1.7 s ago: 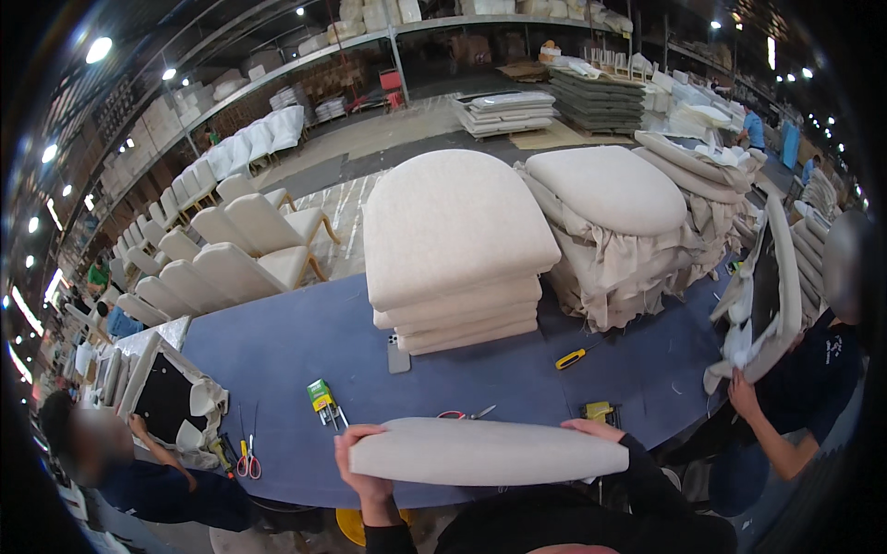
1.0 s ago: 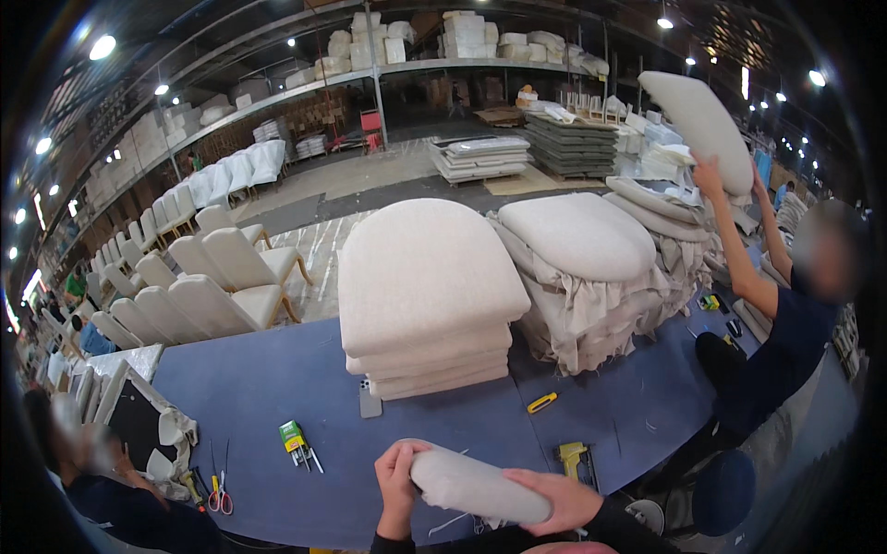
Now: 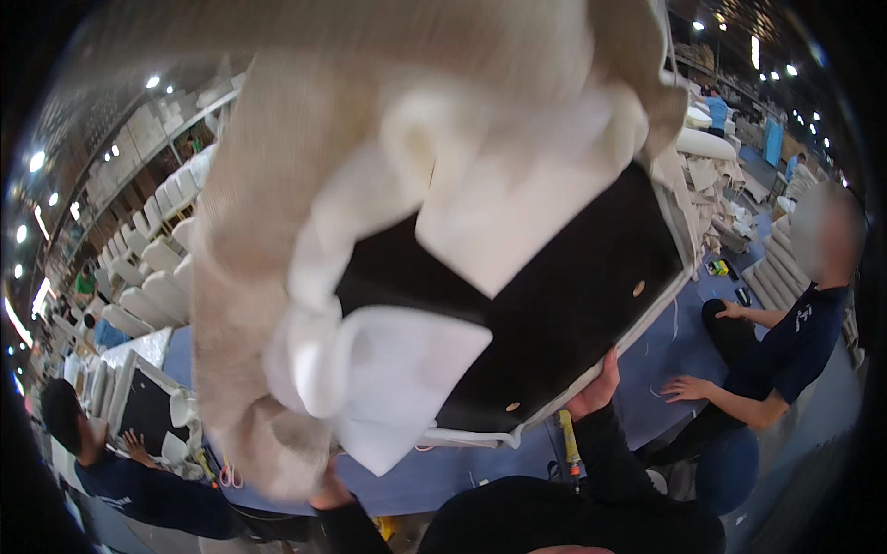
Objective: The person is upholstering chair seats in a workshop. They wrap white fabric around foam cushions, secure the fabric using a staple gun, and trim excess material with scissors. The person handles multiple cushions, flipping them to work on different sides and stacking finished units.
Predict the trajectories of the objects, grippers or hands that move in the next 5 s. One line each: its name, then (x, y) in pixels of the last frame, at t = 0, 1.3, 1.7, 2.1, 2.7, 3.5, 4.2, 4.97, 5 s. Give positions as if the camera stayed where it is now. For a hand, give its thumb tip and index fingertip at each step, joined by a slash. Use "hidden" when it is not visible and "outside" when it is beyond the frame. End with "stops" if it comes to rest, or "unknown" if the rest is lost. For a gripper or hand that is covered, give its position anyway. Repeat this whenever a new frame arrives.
beige seat cushion with black base: (450, 263) (422, 224) (413, 236) (430, 320) (451, 439) (451, 428) stops
left hand: (295, 443)/(295, 392) (322, 260)/(330, 256) (329, 286)/(333, 277) (346, 384)/(341, 345) (385, 461)/(374, 438) (405, 415)/(378, 414) (387, 414)/(375, 411) (377, 422)/(371, 427) (377, 423)/(371, 427)
right hand: (612, 351)/(581, 325) (542, 276)/(550, 271) (548, 243)/(537, 238) (558, 291)/(533, 300) (518, 409)/(527, 390) (516, 425)/(534, 402) (526, 358)/(516, 369) (493, 367)/(513, 374) (493, 366)/(513, 375)

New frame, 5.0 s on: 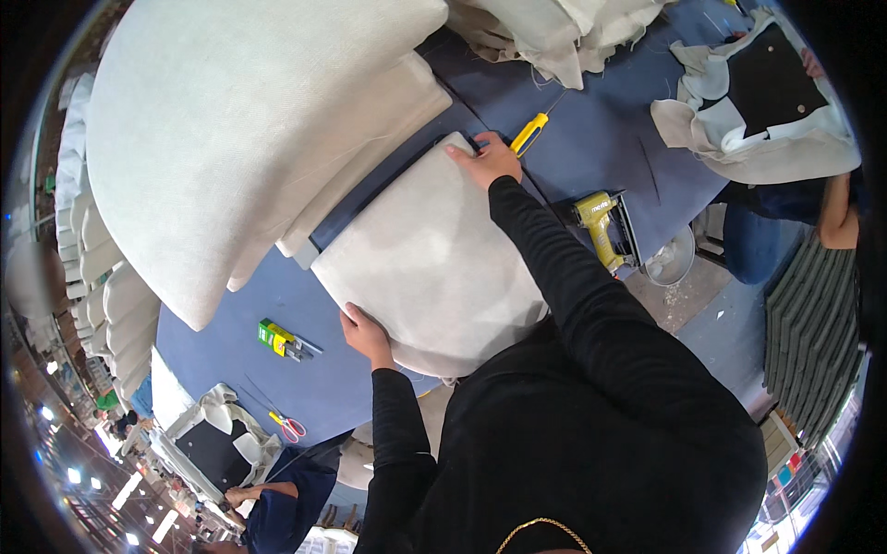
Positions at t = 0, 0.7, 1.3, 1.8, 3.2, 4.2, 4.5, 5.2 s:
beige seat cushion with black base: (434, 263) (442, 271) (448, 255) (447, 260) (425, 514) (156, 93) (148, 102) (148, 102)
left hand: (348, 304)/(346, 304) (360, 300)/(352, 300) (344, 303)/(352, 291) (302, 293)/(321, 263) outside/(191, 530) (91, 275)/(84, 241) (273, 306)/(278, 293) (420, 365)/(422, 352)
right hand: (448, 150)/(481, 142) (471, 130)/(479, 119) (483, 112)/(491, 100) (525, 149)/(529, 143) (789, 274)/(740, 156) outside (540, 145)/(524, 142) outside

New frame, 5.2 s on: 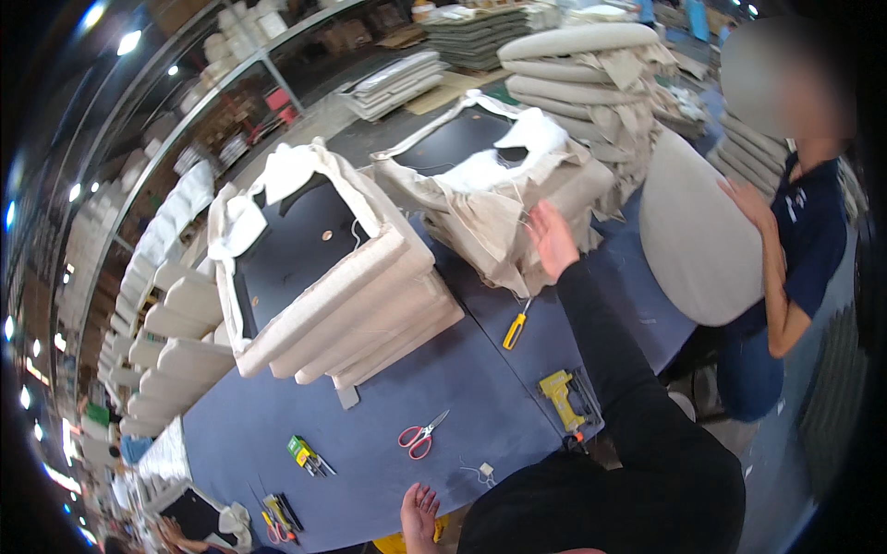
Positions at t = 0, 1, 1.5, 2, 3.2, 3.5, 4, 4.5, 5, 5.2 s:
beige seat cushion with black base: (468, 150) (555, 276) (572, 323) (454, 393) (396, 492) (327, 473) (416, 426) (436, 425) (420, 441) (409, 452)
yellow-handled screwdriver: (516, 328) (516, 328) (516, 328) (516, 328) (516, 328) (516, 328) (516, 328) (536, 334) (591, 338) (517, 371)
left hand: (413, 489)/(418, 485) (449, 376)/(440, 356) (501, 384)/(469, 333) (310, 468)/(307, 431) (380, 465)/(382, 444) (350, 453)/(352, 450) (414, 444)/(394, 402) (420, 446)/(410, 406) (419, 432)/(405, 396) (435, 430)/(428, 378)
right hand: (545, 207)/(537, 202) (598, 354)/(590, 345) (603, 448)/(588, 438) (577, 417)/(573, 395) (607, 390)/(589, 386) (497, 506)/(494, 482) (522, 348)/(484, 352) (518, 345)/(529, 337) (589, 348)/(575, 351) (491, 402)/(484, 386)

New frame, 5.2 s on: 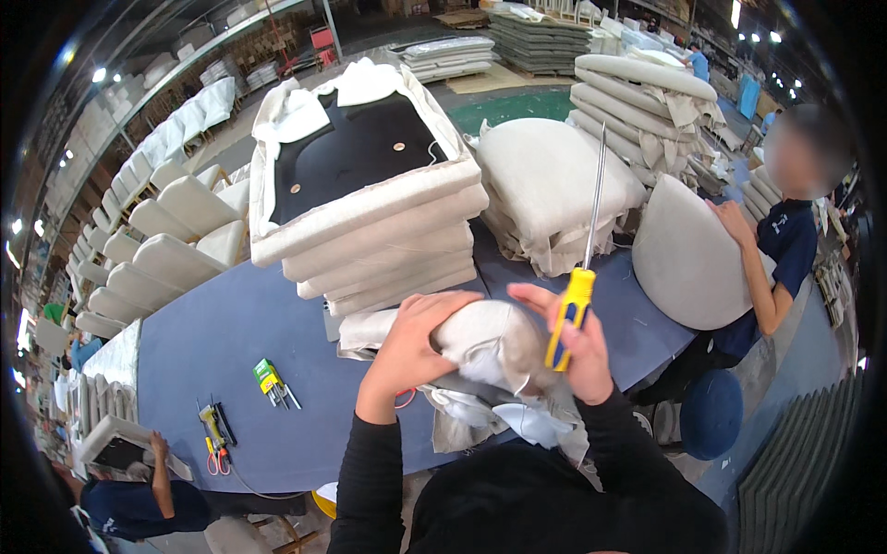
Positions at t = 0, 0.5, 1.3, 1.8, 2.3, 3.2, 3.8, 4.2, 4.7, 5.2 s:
beige seat cushion with black base: (464, 363) (384, 379) (411, 360) (413, 350) (417, 346) (419, 328) (417, 328) (421, 336) (472, 354) (433, 336)
yellow-handled screwdriver: (574, 305) (369, 315) (404, 400) (395, 385) (433, 371) (450, 358) (442, 358) (435, 375) (375, 396) (342, 391)
left hand: (467, 359)/(475, 302) (393, 314)/(380, 285) (421, 402)/(405, 375) (406, 392)/(393, 365) (440, 380)/(443, 357) (452, 366)/(458, 346) (445, 366)/(446, 346) (436, 385)/(451, 362) (351, 400)/(382, 398) (358, 385)/(349, 385)
right hand: (556, 323)/(543, 311) (402, 337)/(404, 269) (450, 295)/(440, 252) (455, 292)/(444, 244) (461, 294)/(450, 247) (478, 270)/(469, 238) (473, 266)/(465, 236) (479, 287)/(464, 251) (438, 298)/(424, 258) (473, 293)/(455, 254)

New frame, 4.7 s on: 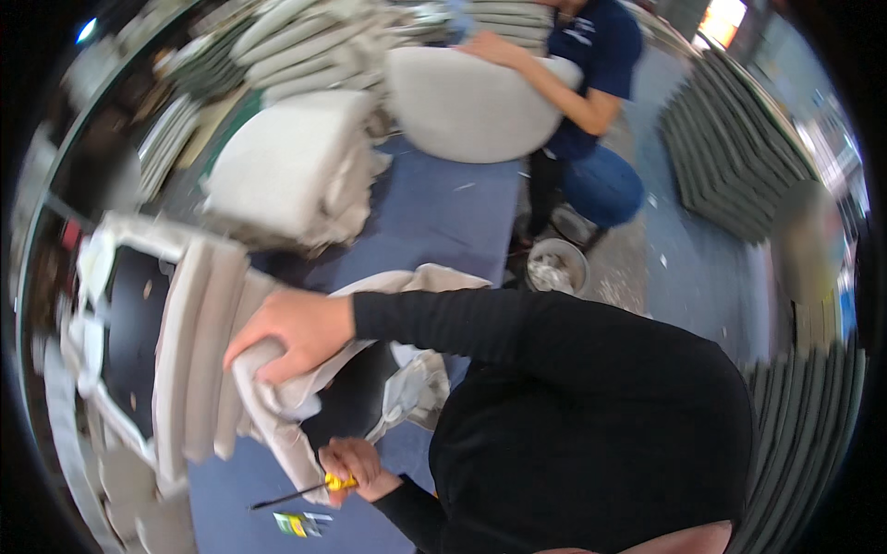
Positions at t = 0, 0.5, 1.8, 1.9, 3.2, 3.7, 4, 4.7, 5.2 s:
beige seat cushion with black base: (346, 388) (307, 408) (313, 416) (324, 404) (334, 406) (323, 400) (353, 412) (391, 460) (386, 488)
wad of white stuffing: hidden hidden (305, 361) (305, 361) (294, 373) (381, 465) (325, 362) (372, 275) (291, 345)
left hand: (331, 500)/(344, 476) (331, 471)/(328, 477) (307, 429)/(288, 426) (300, 390)/(276, 388) (313, 373)/(319, 394) (396, 467)/(373, 456) (328, 382)/(304, 369) (451, 446)/(402, 412) (458, 500)/(416, 484)
right hand: (274, 382)/(235, 364) (292, 346)/(250, 332) (305, 346)/(255, 318) (300, 331)/(264, 318) (275, 336)/(257, 330) (299, 331)/(279, 327) (321, 357)/(291, 365) (372, 252)/(369, 276) (289, 334)/(286, 336)

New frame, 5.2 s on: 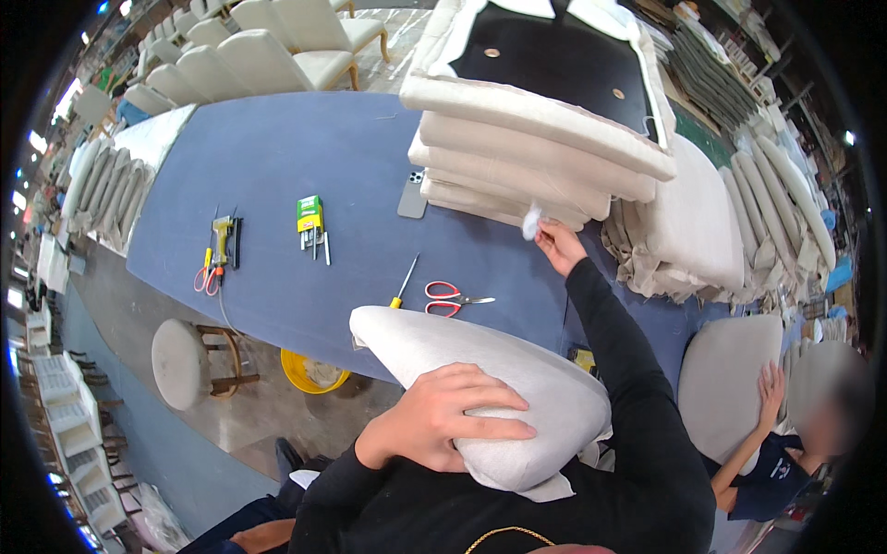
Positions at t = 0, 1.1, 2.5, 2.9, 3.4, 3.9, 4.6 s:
beige seat cushion with black base: (492, 388) (453, 387) (592, 327) (575, 314) (611, 358) (578, 370) (585, 353)
wad of white stuffing: (532, 222) hidden (556, 214) stops
left hand: (482, 457)/(530, 431) (496, 429)/(527, 386) (743, 531)/(749, 506) (735, 461)/(753, 444) (640, 400)/(666, 341) (582, 399)/(609, 348) (585, 397)/(613, 350)
right hand: (543, 220)/(538, 215) (551, 200)/(541, 197) (659, 383)/(681, 346) (664, 376)/(683, 336) (644, 400)/(674, 350) (649, 420)/(615, 358) (599, 375)/(629, 332)

